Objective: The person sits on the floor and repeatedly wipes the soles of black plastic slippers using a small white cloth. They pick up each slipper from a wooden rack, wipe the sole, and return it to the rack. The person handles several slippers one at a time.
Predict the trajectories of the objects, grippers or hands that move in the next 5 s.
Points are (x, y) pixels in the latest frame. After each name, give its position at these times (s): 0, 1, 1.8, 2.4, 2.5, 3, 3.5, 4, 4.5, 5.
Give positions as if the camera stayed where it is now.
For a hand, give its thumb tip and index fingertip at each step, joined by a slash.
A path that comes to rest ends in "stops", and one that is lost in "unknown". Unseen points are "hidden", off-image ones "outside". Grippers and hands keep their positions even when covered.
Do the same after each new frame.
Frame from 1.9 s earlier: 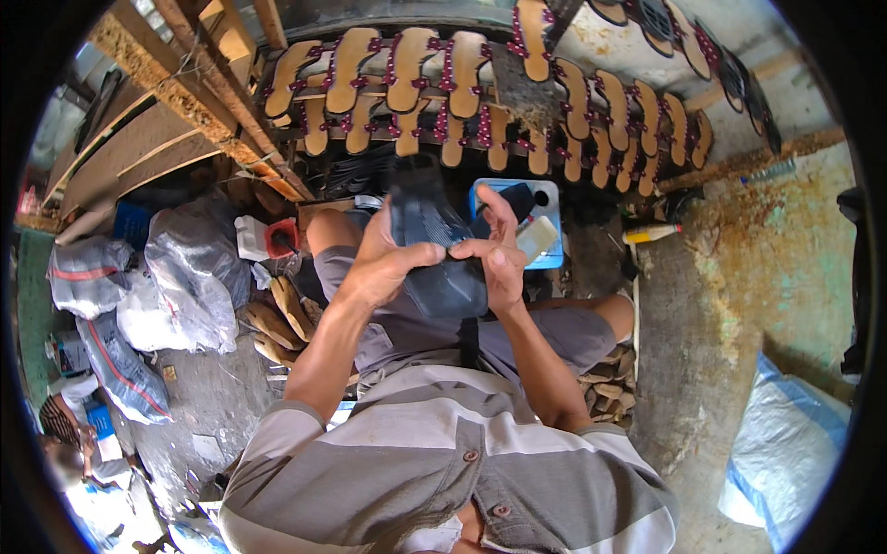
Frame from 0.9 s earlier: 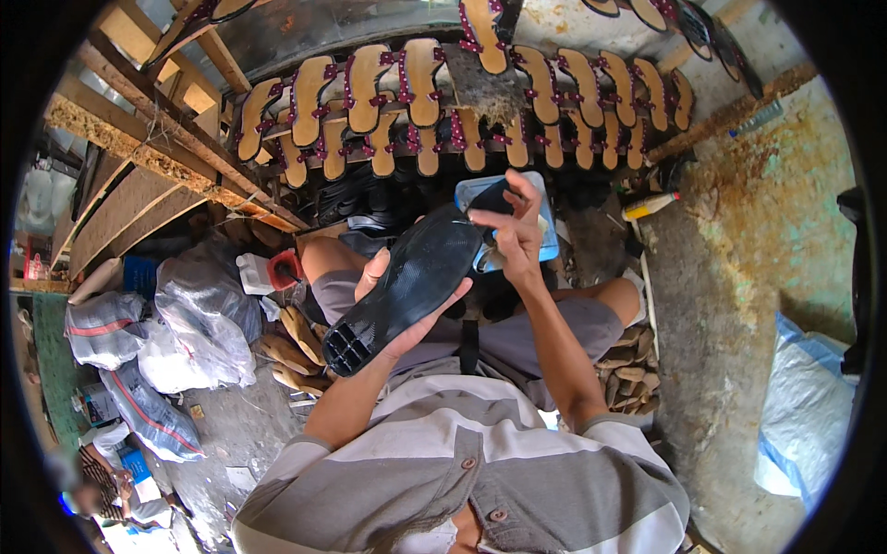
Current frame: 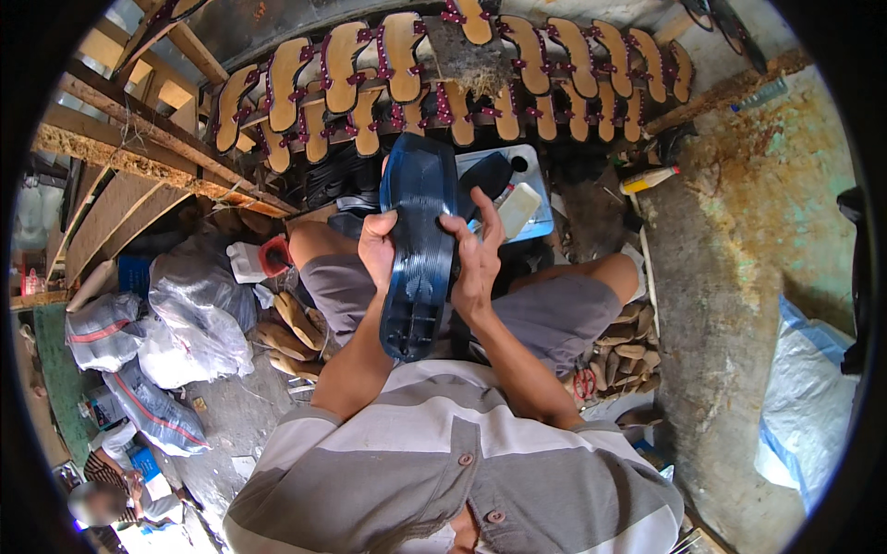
black plastic slipper sole: (420, 247) (399, 242) (415, 262) (397, 272) (409, 267) (393, 218) (368, 199) (428, 201) (528, 174) (586, 64)
left hand: (382, 215)/(420, 179) (372, 205)/(379, 190) (402, 208)/(422, 185) (375, 198)/(419, 177) (384, 199)/(418, 175) (370, 171)/(387, 161) (329, 177)/(352, 154) (389, 186)/(379, 146) (353, 183)/(361, 168) (307, 199)/(320, 180)
right hand: (468, 242)/(439, 222) (494, 225)/(513, 219) (457, 233)/(452, 205) (415, 257)/(409, 215) (424, 220)/(424, 182) (379, 303)/(375, 254) (394, 290)/(377, 257) (456, 242)/(484, 196) (532, 231)/(574, 170) (583, 155)/(637, 100)

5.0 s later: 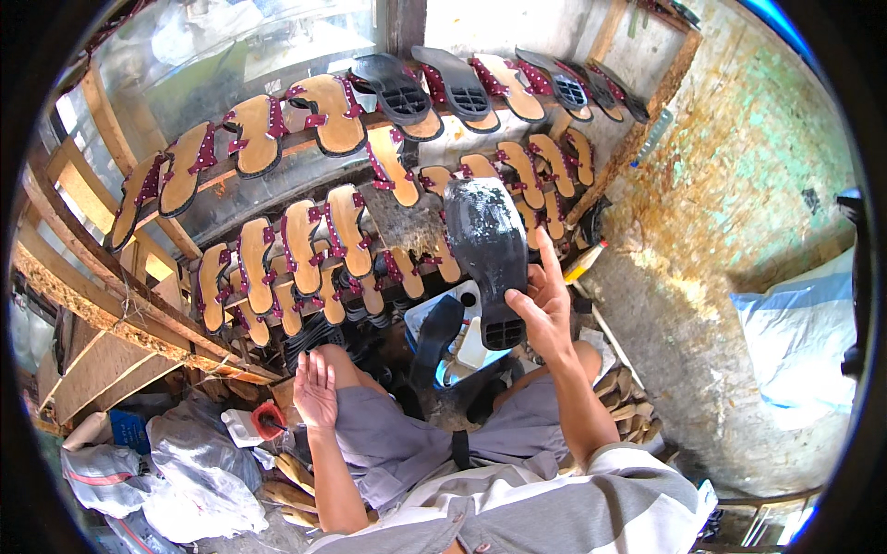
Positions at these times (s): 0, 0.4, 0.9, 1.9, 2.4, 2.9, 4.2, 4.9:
black plastic slipper sole: (489, 259) (504, 240) (512, 80) (540, 136) (540, 136) (540, 136) hidden hidden
black plastic slipper sole: (435, 339) (435, 339) (435, 339) (391, 337) (400, 332) (362, 393) (420, 417) (445, 394)
left hand: (296, 370)/(302, 352) (296, 371)/(302, 352) (299, 370)/(300, 353) (393, 341)/(399, 326) (363, 315)/(391, 281) (330, 350)/(352, 308) (421, 410)/(421, 394) (451, 401)/(441, 358)
right hand: (511, 294)/(542, 230) (529, 262)/(553, 198) (514, 56)/(520, 59) (474, 350)/(474, 346) (460, 329)/(423, 332) (429, 346)/(430, 299) (461, 362)/(476, 348) (467, 357)/(443, 357)

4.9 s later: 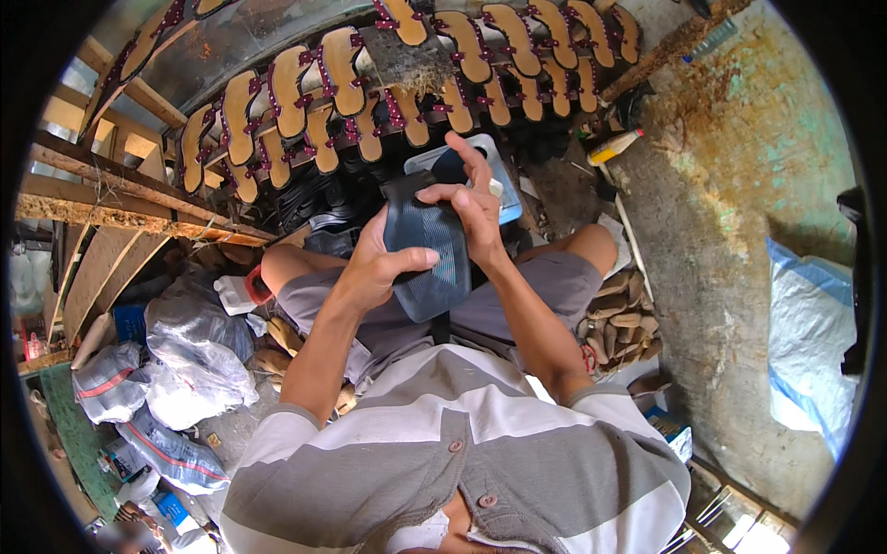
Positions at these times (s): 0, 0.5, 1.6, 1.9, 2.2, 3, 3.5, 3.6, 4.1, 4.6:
black plastic slipper sole: (424, 247) (356, 179) (404, 231) (385, 209) (388, 213) (387, 225) (390, 222) (391, 232) (386, 240) (356, 200)
left hand: (428, 255)/(425, 203) (386, 184)/(340, 159) (352, 190)/(390, 181) (334, 165)/(382, 142) (342, 165)/(385, 138) (346, 185)/(377, 166) (350, 174)/(388, 162) (356, 174)/(394, 165) (356, 179)/(398, 175) (292, 169)/(331, 139)
right hand: (456, 204)/(430, 203) (468, 232)/(427, 219) (457, 189)/(421, 180) (443, 293)/(415, 260) (430, 290)/(405, 256) (475, 203)/(451, 200) (428, 282)/(396, 256) (442, 240)/(417, 198) (417, 252)/(400, 218) (395, 254)/(389, 197)

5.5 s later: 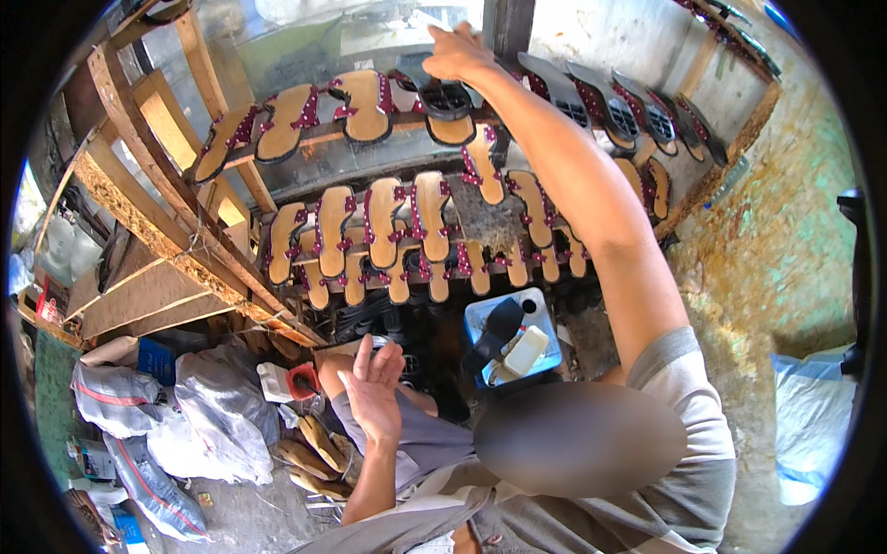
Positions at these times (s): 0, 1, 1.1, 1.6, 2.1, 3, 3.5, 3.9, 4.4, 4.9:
black plastic slipper sole: (441, 91) hidden hidden (461, 108) hidden hidden hidden hidden hidden hidden
black plastic slipper sole: (493, 334) (464, 346) (449, 360) (431, 366) (418, 346) (373, 353) (443, 407) (462, 394) (461, 402) (458, 413)
small white rectangular tub: (525, 352) (525, 352) (525, 352) (501, 356) (500, 358) (509, 356) stops
left hand: (338, 371)/(368, 337) (471, 349)/(461, 333) (450, 355)/(452, 338) (413, 344)/(435, 333) (376, 327)/(407, 300) (339, 334)/(386, 286) (413, 379)/(460, 350) (428, 376)/(455, 329) (435, 374)/(456, 328) (452, 402)/(466, 382)
right hand: (433, 61)/(436, 31) (501, 351)/(541, 331) (497, 359)/(545, 330) (490, 366)/(504, 338) (518, 343)/(505, 343) (476, 366)/(488, 316) (501, 352)/(490, 332) (493, 372)/(484, 344) (463, 401)/(464, 351) (487, 341)/(501, 335)

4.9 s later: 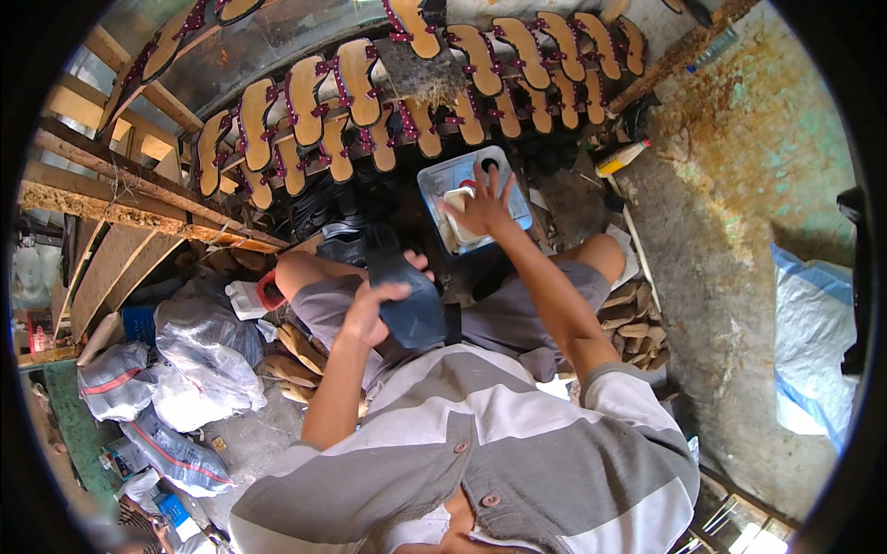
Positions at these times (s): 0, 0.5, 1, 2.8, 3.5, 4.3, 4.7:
black plastic slipper sole: (402, 288) (403, 252) (413, 259) (399, 260) (375, 245) (384, 232) (374, 229)
left hand: (394, 276)/(412, 251) (415, 263)/(402, 231) (429, 278)/(424, 233) (360, 227)/(412, 205) (343, 224)/(378, 190) (345, 195)/(387, 170) (336, 193)/(370, 161)
right hand: (440, 205)/(459, 199) (474, 209)/(448, 204) (459, 232)/(435, 214) (460, 187)/(429, 182) (455, 235)/(468, 214) (424, 242)/(400, 227) (485, 240)/(426, 231)

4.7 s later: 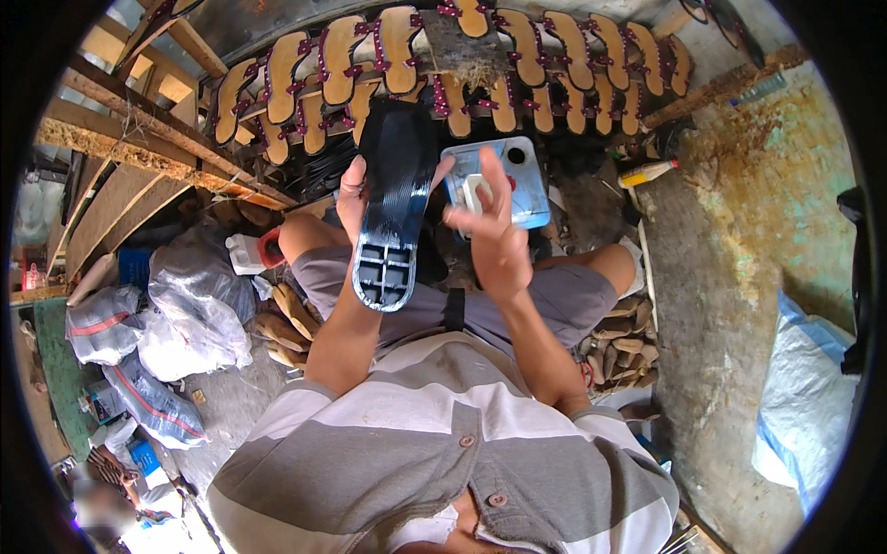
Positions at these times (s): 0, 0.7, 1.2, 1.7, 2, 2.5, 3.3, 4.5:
black plastic slipper sole: (395, 202) (394, 221) (394, 241) (398, 248) (399, 245) (400, 203) (389, 205) (329, 190)
left hand: (361, 158)/(402, 130) (373, 173)/(411, 166) (374, 194)/(398, 175) (391, 193)/(418, 171) (391, 185)/(424, 168) (376, 156)/(400, 141) (341, 158)/(374, 127) (271, 166)/(268, 138)
right hand: (512, 233)/(450, 213) (414, 274)/(398, 242) (484, 226)/(498, 217) (458, 218)/(442, 201) (422, 259)/(410, 225) (383, 323)/(373, 269) (376, 252)/(379, 201) (376, 290)/(358, 243)

